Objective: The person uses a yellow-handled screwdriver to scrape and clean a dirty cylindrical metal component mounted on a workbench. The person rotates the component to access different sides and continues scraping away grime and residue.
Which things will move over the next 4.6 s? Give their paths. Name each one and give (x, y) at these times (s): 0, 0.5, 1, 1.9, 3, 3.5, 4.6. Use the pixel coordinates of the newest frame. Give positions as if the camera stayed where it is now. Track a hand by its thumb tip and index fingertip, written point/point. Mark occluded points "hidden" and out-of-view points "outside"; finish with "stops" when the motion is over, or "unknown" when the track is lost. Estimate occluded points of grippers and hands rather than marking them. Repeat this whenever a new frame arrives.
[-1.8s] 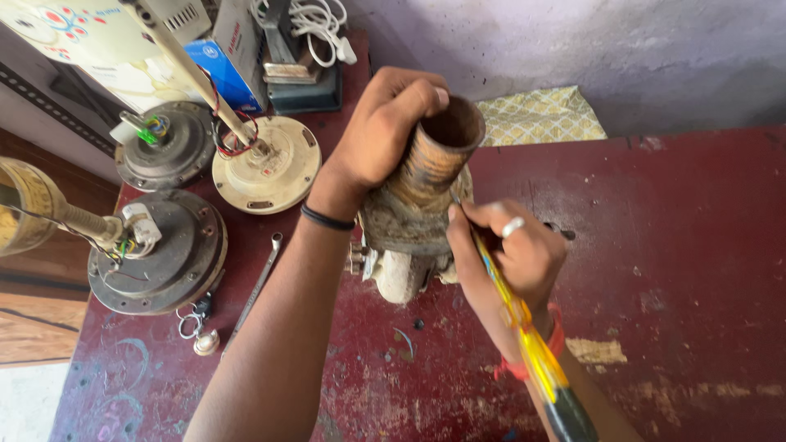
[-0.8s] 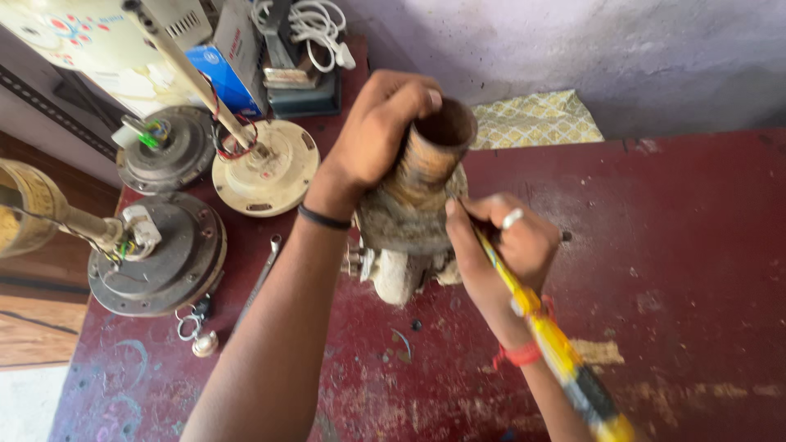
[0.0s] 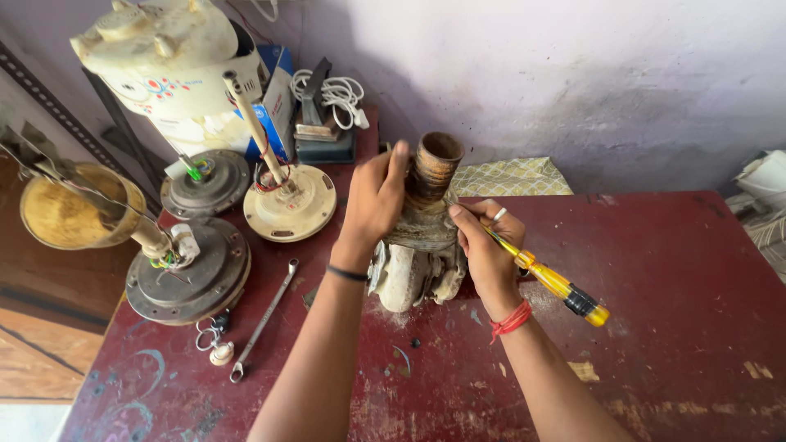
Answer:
yellow-handled screwdriver: (524, 259) (542, 250) (540, 241) (521, 245) (520, 250) (516, 231) (519, 248)
grimy metal pump with rusty pipe: (421, 227) (419, 210) stops
left hand: (399, 147)/(397, 178) (376, 173)/(382, 158) (388, 176)/(392, 171) stops
right hand: (453, 207)/(456, 216) (471, 206)/(467, 207) (473, 196)/(473, 202) (466, 195)/(474, 222) (465, 186)/(467, 203) (466, 186)/(469, 201) (465, 188)/(468, 210)

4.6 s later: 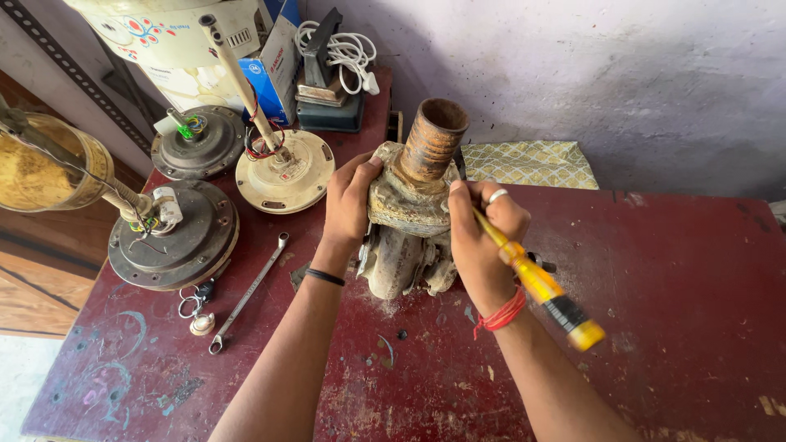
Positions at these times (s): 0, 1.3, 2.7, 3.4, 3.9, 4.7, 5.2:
yellow-handled screwdriver: (512, 254) (506, 248) (497, 231) (505, 236) (500, 269) (506, 262) (508, 259)
right hand: (458, 179)/(460, 205) (453, 180)/(455, 196) (454, 176)/(455, 191) (458, 171)/(463, 188) (448, 192)/(452, 210) (452, 194)/(453, 216) (452, 191)/(451, 207)

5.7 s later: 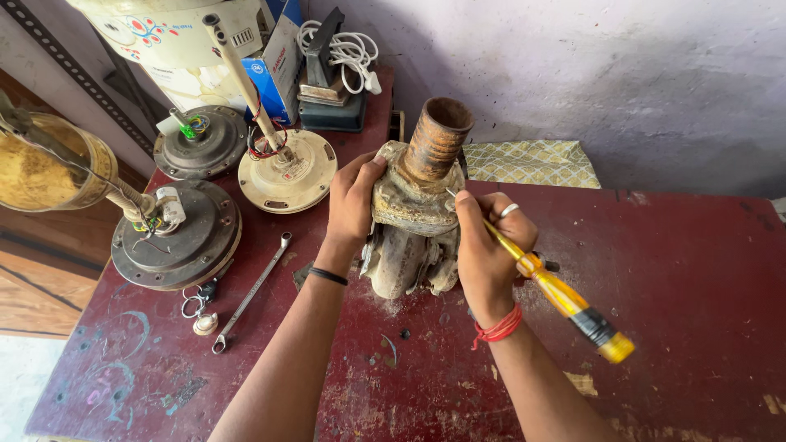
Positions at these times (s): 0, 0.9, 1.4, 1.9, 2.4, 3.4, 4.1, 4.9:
yellow-handled screwdriver: (528, 265) (586, 324) (562, 319) (531, 237) (531, 235) (528, 221) (529, 220) (512, 252)
right hand: (467, 198)/(464, 220) (531, 246)/(535, 251) (500, 251)/(503, 254) (463, 179)/(462, 196) (462, 178)/(462, 194) (462, 177)/(461, 197) (466, 178)/(466, 194) (457, 182)/(456, 201)

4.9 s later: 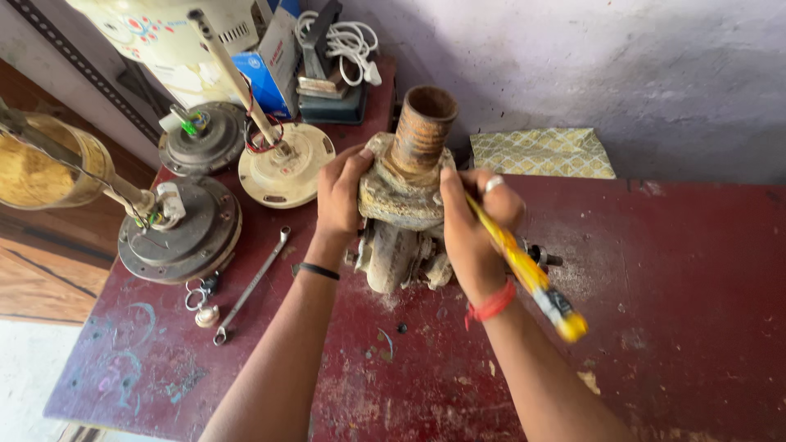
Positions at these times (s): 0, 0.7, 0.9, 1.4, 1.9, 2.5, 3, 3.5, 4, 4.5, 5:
yellow-handled screwdriver: (505, 242) (506, 227) (506, 253) (497, 252) (509, 239) (497, 272) (500, 273) (504, 264) (501, 252) (503, 248) (621, 302)
right hand: (447, 170)/(448, 189) (451, 169)/(454, 192) (448, 173)/(450, 198) (446, 172)/(452, 201) (451, 180)/(447, 194) (453, 188)/(453, 215) (455, 194)/(455, 220) (459, 182)/(461, 214) (456, 178)/(453, 204) (454, 177)/(453, 207) (554, 221)/(551, 236)

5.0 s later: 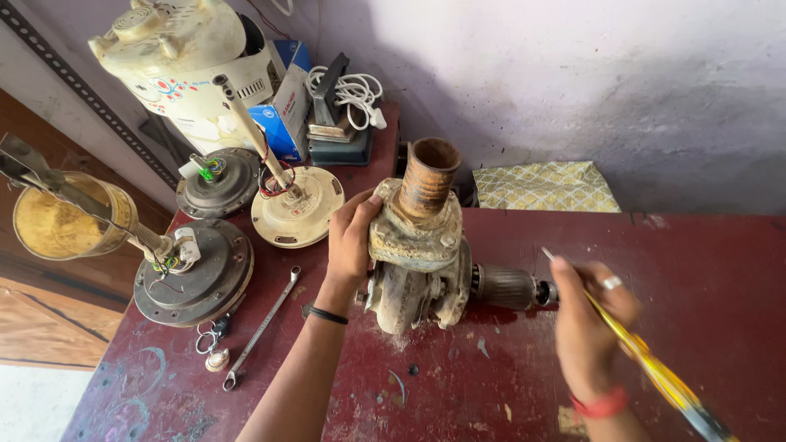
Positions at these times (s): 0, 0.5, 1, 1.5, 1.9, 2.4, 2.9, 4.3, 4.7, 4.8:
yellow-handled screwdriver: (635, 347) (637, 379) (615, 373) (563, 302) (560, 367) (574, 349) (541, 340) (526, 348) (525, 341) (509, 320)
grimy metal pump with rusty pipe: (416, 243) (421, 245) (434, 261) (446, 272) (433, 279) (419, 301) (411, 284) (418, 271) (415, 269) (410, 266)
left hand: (373, 198)/(390, 190) (377, 200)/(390, 190) (442, 162)/(422, 134) (453, 196)/(451, 157) (444, 211)/(465, 175) (415, 216)/(436, 195) (401, 165)/(401, 178) (398, 190)/(401, 211) (397, 189)/(408, 205) (395, 187)/(409, 204)
right hand: (562, 264)/(560, 279) (566, 301)/(567, 307) (550, 305)/(544, 307) (517, 267)/(521, 275) (513, 328)/(520, 346) (477, 274)/(480, 274) (462, 262)/(465, 264) (458, 250)/(466, 261) stops

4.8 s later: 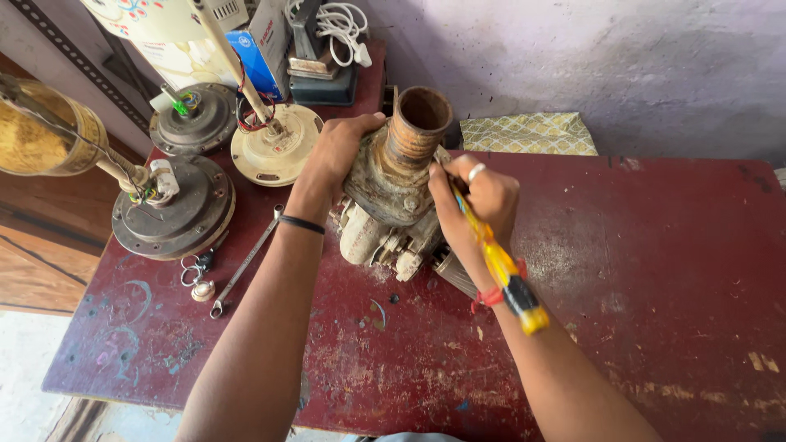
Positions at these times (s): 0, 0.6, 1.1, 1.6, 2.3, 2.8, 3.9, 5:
yellow-handled screwdriver: (483, 233) (489, 234) (497, 253) (498, 255) (490, 225) (494, 254) (494, 226) (508, 251)
left hand: (378, 113)/(392, 133) (378, 115)/(394, 133) (375, 116)/(389, 130) (376, 116)/(378, 135) (376, 120)/(380, 133) (376, 114)/(383, 130) (372, 124)/(378, 138) (372, 121)/(376, 131)

